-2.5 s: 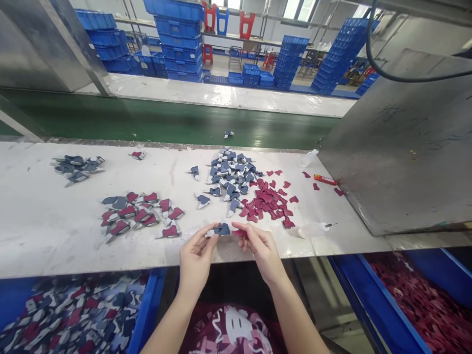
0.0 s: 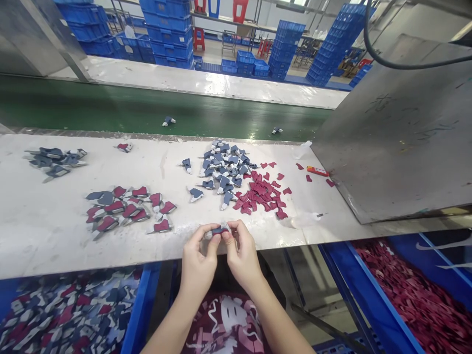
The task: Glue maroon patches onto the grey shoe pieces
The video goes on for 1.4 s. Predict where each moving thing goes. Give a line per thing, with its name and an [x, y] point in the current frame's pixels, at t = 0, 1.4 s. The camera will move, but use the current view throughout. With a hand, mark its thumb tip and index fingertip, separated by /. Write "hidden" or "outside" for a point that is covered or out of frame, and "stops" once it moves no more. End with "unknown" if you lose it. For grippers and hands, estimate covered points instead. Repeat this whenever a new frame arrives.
left hand: [219, 234]/[220, 228] [79, 209]/[93, 205]
right hand: [225, 231]/[223, 230] [131, 196]/[133, 193]

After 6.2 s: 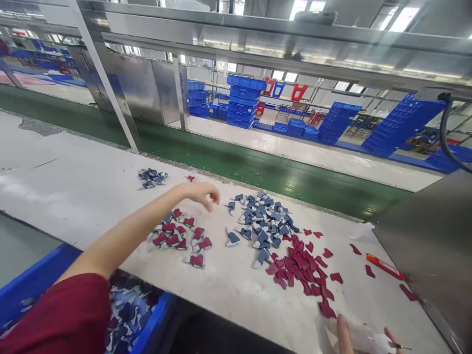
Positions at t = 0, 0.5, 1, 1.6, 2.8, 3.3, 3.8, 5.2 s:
clear plastic glue bottle: hidden [370, 341] [367, 337] outside [288, 298] [289, 298] [289, 298] [289, 305]
grey shoe piece: [232, 238] [232, 238] [232, 238] [239, 233] [250, 276] stops
left hand: [212, 212]/[218, 206] [186, 224]/[197, 221] [184, 224]/[194, 223] [242, 240]/[242, 235] [254, 281]/[248, 275] stops

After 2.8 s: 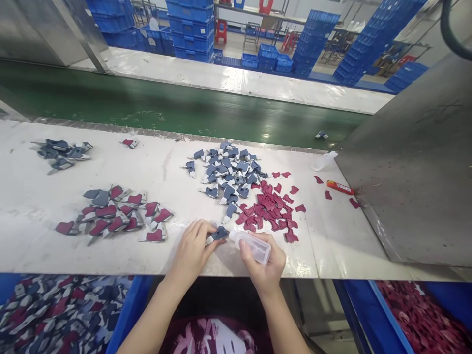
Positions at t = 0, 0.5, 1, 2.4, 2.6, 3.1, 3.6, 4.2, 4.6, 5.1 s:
clear plastic glue bottle: [252, 246] [253, 245] [253, 245] [253, 252] [251, 248] [247, 245] [252, 247] [328, 226] stops
grey shoe piece: [322, 136] [322, 136] [322, 136] [322, 136] [322, 136] [322, 136] [322, 136] [322, 136] [237, 116] [248, 122]
left hand: [222, 238]/[215, 235] [222, 238]/[216, 235] [223, 238]/[216, 235] [222, 239]/[215, 236] [219, 237]/[214, 236] [219, 238]/[215, 236] [220, 238]/[215, 235] [227, 172]/[221, 176] [230, 125]/[227, 116] [242, 126]/[240, 123]
right hand: [243, 241]/[249, 239] [244, 241]/[248, 241] [244, 242]/[248, 241] [244, 246]/[248, 250] [241, 245]/[245, 244] [238, 242]/[242, 242] [243, 243]/[246, 246] [320, 221]/[340, 223] [333, 229]/[367, 234] [290, 235]/[297, 233]

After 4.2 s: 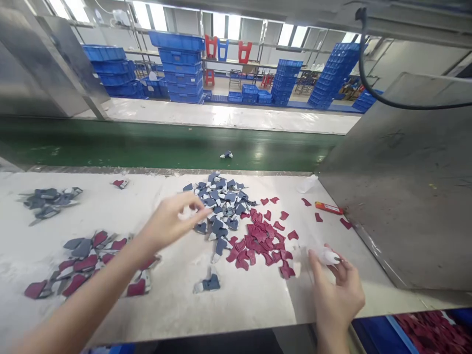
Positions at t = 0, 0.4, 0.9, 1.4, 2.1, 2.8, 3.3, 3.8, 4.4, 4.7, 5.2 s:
grey shoe piece: [209, 284] [209, 284] [209, 284] [209, 284] [214, 286] [211, 289] [216, 287] [219, 290] [221, 295] [223, 294] [219, 289]
maroon patch: [287, 270] [287, 270] [288, 267] [268, 273] [234, 283] [214, 291] [217, 295] [221, 300] hidden hidden hidden
left hand: [211, 212]/[206, 214] [218, 158]/[214, 151] [227, 161]/[226, 158] [204, 243]/[202, 221] [216, 295]/[213, 285] [213, 298]/[213, 284] [217, 300]/[216, 287] [216, 309]/[217, 293] [209, 309]/[215, 303] [209, 308]/[217, 305] [220, 302]/[218, 293]
right hand: [312, 252]/[333, 251] [326, 261]/[361, 263] [285, 270]/[292, 267] [298, 281]/[307, 292] [237, 286]/[231, 273] [217, 287]/[222, 293] [222, 295]/[222, 297] [226, 296]/[219, 286] [224, 301]/[218, 291] [223, 301]/[219, 294] [218, 294]/[219, 296]

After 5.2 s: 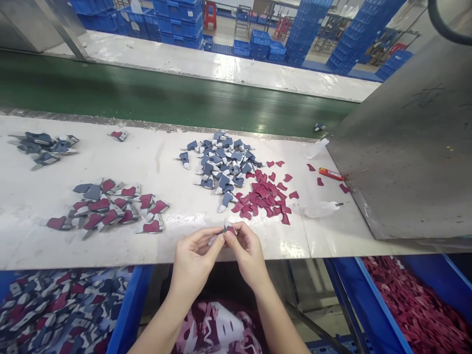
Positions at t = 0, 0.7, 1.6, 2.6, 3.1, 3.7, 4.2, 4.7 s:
grey shoe piece: [225, 230] [225, 232] [222, 234] [223, 240] [216, 237] hidden hidden hidden
maroon patch: hidden [226, 230] [221, 237] [221, 243] [211, 241] hidden hidden hidden
grey shoe piece: [319, 128] [319, 128] [319, 128] [319, 128] [319, 128] [319, 128] [319, 128] [276, 80]
left hand: [228, 237]/[225, 231] [226, 235]/[223, 226] [224, 243]/[220, 234] [220, 245]/[222, 241] [209, 240]/[210, 237] [68, 176]/[91, 179] [230, 117]/[224, 107] [230, 112]/[228, 113]
right hand: [226, 232]/[225, 235] [239, 225]/[224, 228] [226, 238]/[219, 230] [225, 238]/[221, 237] [216, 241]/[213, 231] [310, 216]/[307, 214] [300, 209]/[303, 203] [298, 208]/[320, 201]

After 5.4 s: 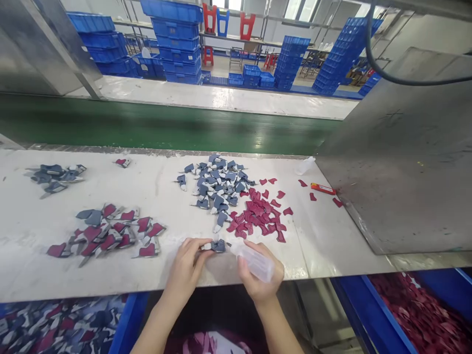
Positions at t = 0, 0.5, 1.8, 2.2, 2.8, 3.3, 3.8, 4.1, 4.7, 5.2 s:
clear plastic glue bottle: [254, 262] [250, 259] [253, 262] [242, 258] [241, 259] [250, 259] [290, 234] [293, 232] [311, 235] [311, 235]
right hand: [242, 256]/[244, 243] [238, 254]/[238, 244] [240, 254]/[241, 247] [230, 253]/[231, 245] [231, 255]/[229, 247] [242, 252]/[239, 250] [285, 237]/[302, 240] [284, 234]/[307, 233] [261, 231]/[256, 226] [239, 235]/[244, 236]

